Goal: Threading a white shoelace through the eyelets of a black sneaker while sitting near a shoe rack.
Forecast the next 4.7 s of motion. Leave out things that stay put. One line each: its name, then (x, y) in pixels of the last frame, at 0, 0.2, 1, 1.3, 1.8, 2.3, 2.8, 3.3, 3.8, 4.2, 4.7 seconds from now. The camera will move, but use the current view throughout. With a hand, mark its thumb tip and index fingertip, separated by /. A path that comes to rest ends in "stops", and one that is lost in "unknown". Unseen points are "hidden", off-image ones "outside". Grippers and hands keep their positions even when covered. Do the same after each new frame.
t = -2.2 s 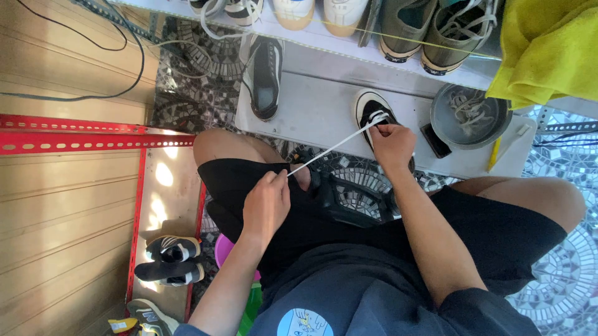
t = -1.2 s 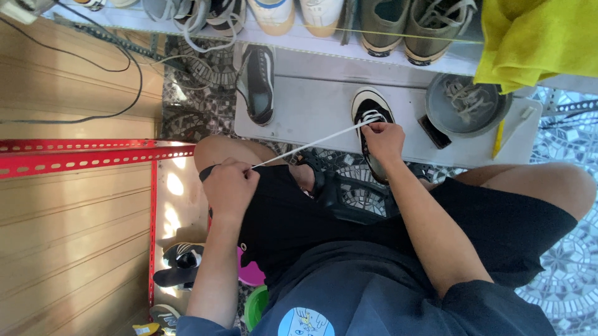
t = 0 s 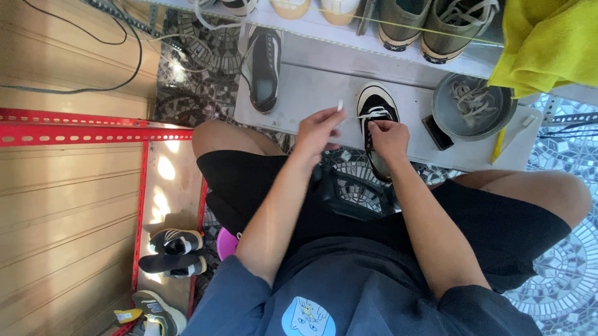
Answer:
white shoelace: (363, 115) (362, 115) (362, 118) (363, 118) (364, 119) (356, 112) (360, 112) (361, 111) (362, 112) (367, 116) (373, 122)
left hand: (346, 110)/(339, 112) (354, 115)/(350, 114) (366, 122)/(362, 124) (370, 122)/(365, 122) (354, 110)/(353, 114) (332, 107)/(333, 101) (333, 97)/(340, 98) (338, 99)/(344, 100) (340, 100)/(344, 103) (345, 101)/(347, 103) (345, 110)/(344, 107)
right hand: (371, 125)/(373, 124) (374, 125)/(373, 124) (375, 126)/(373, 125) (377, 124)/(374, 121) (381, 125)/(379, 129) (385, 128)/(384, 132) (376, 131)/(378, 133) (373, 128)/(372, 122) (376, 127)/(375, 128) (391, 131)/(395, 133) (416, 138)/(417, 138)

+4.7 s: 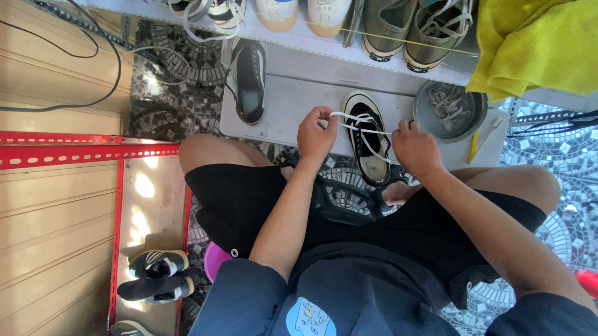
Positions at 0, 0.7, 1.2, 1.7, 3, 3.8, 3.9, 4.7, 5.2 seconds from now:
white shoelace: (361, 128) (375, 131) (379, 134) (380, 135) (390, 138) (382, 157) (377, 160) (355, 142) (358, 147)
left hand: (334, 117)/(332, 114) (350, 135)/(348, 132) (357, 128)/(350, 133) (359, 136)/(352, 137) (352, 133)/(354, 125) (356, 133)/(351, 123) (353, 135)/(350, 126) (361, 180)/(366, 191) (357, 199)/(361, 204)
right hand: (402, 141)/(402, 141) (439, 146)/(443, 146) (443, 149)/(450, 152) (449, 149)/(460, 152) (478, 159)/(485, 154) (450, 218)/(445, 213) (430, 229)/(422, 226) (362, 147)/(369, 153) (362, 150)/(369, 154)

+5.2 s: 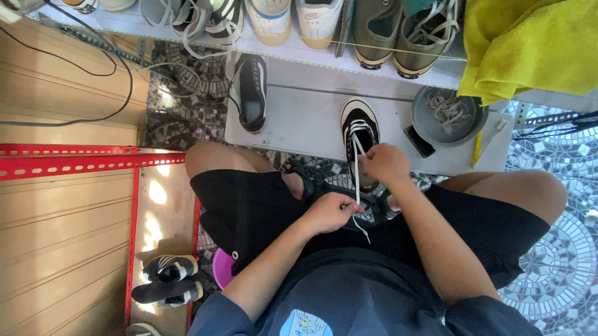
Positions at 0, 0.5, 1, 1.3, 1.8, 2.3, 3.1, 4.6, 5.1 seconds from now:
black sneaker with white toe cap: (361, 143) (361, 143) (361, 143) (361, 143) (356, 145) (350, 143) stops
white shoelace: (356, 155) (358, 149) (384, 136) (391, 145) (401, 154) (402, 158) (386, 173) (390, 150) (378, 158)
left hand: (355, 206)/(360, 211) (362, 209)/(367, 213) (350, 199)/(342, 208) (355, 153)/(341, 129) (344, 151)/(350, 116) (341, 136)/(337, 120) (363, 155)/(359, 145) (361, 146)/(357, 141) (363, 146)/(359, 142)
right hand: (361, 157)/(369, 162) (389, 139)/(388, 146) (479, 151)/(475, 163) (505, 181)/(496, 185) (516, 194)/(511, 201) (490, 205)/(479, 211) (427, 246)/(413, 250) (463, 193)/(441, 176) (391, 195)/(384, 207)

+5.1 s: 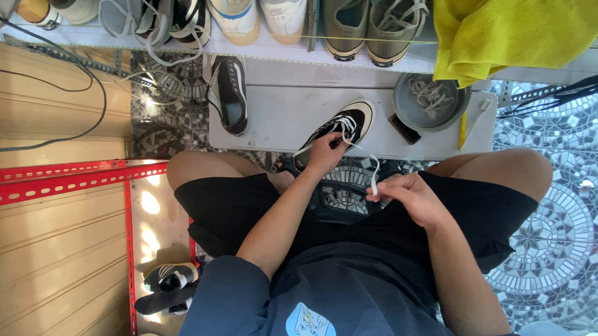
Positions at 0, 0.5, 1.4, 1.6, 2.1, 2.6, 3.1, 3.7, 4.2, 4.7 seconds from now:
white shoelace: (361, 148) (360, 164) (360, 150) (361, 144) (356, 135) (358, 138) (355, 139) (348, 136) stops
left hand: (348, 138)/(345, 133) (336, 141)/(344, 134) (348, 117)/(357, 114) (359, 119)/(367, 117) (393, 172)/(379, 153) (403, 180)/(382, 158) (394, 182)/(371, 160) (330, 136)/(334, 134) (338, 127)/(333, 136) (339, 125)/(334, 132)
right hand: (376, 185)/(371, 198) (388, 235)/(381, 241) (372, 185)/(376, 195) (383, 187)/(376, 180) (356, 143)/(359, 139) (349, 139)/(354, 137) (347, 137)/(357, 131) (347, 137)/(356, 135) (348, 137)/(353, 133) (344, 140)/(350, 136)

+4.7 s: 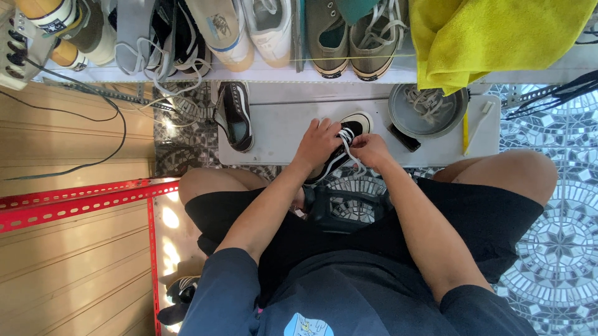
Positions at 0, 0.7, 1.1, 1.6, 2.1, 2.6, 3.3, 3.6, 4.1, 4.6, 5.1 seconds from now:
white shoelace: (348, 147) (341, 141) (338, 140) (337, 140) (342, 142) (342, 142) (343, 142) (341, 141) (336, 138) (331, 134) (328, 130)
left hand: (338, 136)/(334, 143) (325, 125)/(320, 135) (314, 123)/(314, 126) (315, 122)/(317, 122) (336, 144)/(336, 141) (338, 140)/(336, 143) (338, 132)/(335, 139) (334, 128)/(329, 137) (311, 117)/(311, 122) (299, 103)/(295, 111) (285, 85)/(280, 105)

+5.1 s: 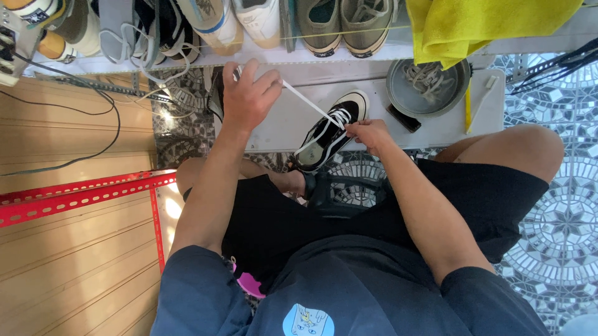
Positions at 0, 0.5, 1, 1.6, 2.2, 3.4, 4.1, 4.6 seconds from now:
black sneaker with white toe cap: (333, 132) (332, 130) (342, 128) (340, 129) (340, 129) (343, 132) (354, 127) (338, 128)
white shoelace: (323, 114) (314, 115) (324, 152) (337, 130) (336, 130) (339, 133) (355, 132) (342, 142)
left hand: (276, 68)/(272, 89) (265, 86)/(255, 97) (310, 202)/(307, 199) (339, 144)/(326, 139) (334, 141)/(329, 144) (322, 141)/(334, 107) (339, 135)/(340, 115) (359, 150)/(362, 116)
right hand: (345, 125)/(351, 128) (316, 141)/(351, 126) (353, 128)/(357, 112) (342, 148)/(345, 145) (348, 141)/(348, 144) (364, 137)/(362, 157) (418, 127)/(414, 156) (378, 147)/(378, 173)

